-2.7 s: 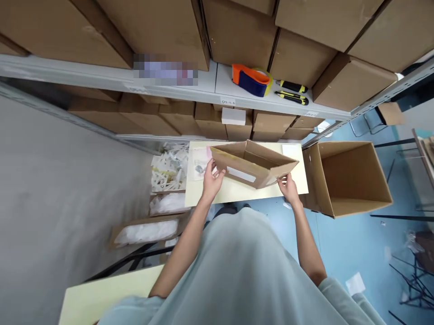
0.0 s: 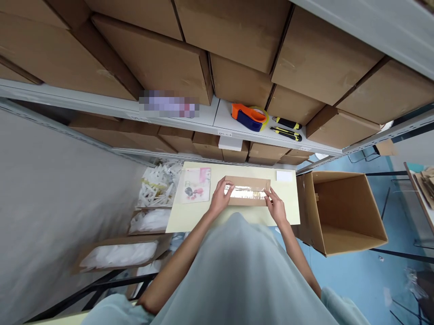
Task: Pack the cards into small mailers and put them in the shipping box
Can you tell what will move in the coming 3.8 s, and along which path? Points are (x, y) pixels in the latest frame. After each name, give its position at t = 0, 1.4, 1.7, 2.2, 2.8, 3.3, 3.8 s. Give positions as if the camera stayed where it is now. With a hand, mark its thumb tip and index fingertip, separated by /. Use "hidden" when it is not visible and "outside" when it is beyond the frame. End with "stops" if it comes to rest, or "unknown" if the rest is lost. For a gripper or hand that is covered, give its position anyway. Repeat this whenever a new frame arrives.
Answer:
small brown cardboard mailer box: (247, 191) (244, 192) (243, 192) (251, 182) (248, 191) (245, 191) (241, 194)
left hand: (232, 185)/(233, 185) (231, 186)/(229, 188) (229, 188)/(227, 188) (237, 176)/(236, 177) (233, 186)/(233, 185) (231, 191)/(231, 189) (232, 175)/(232, 173)

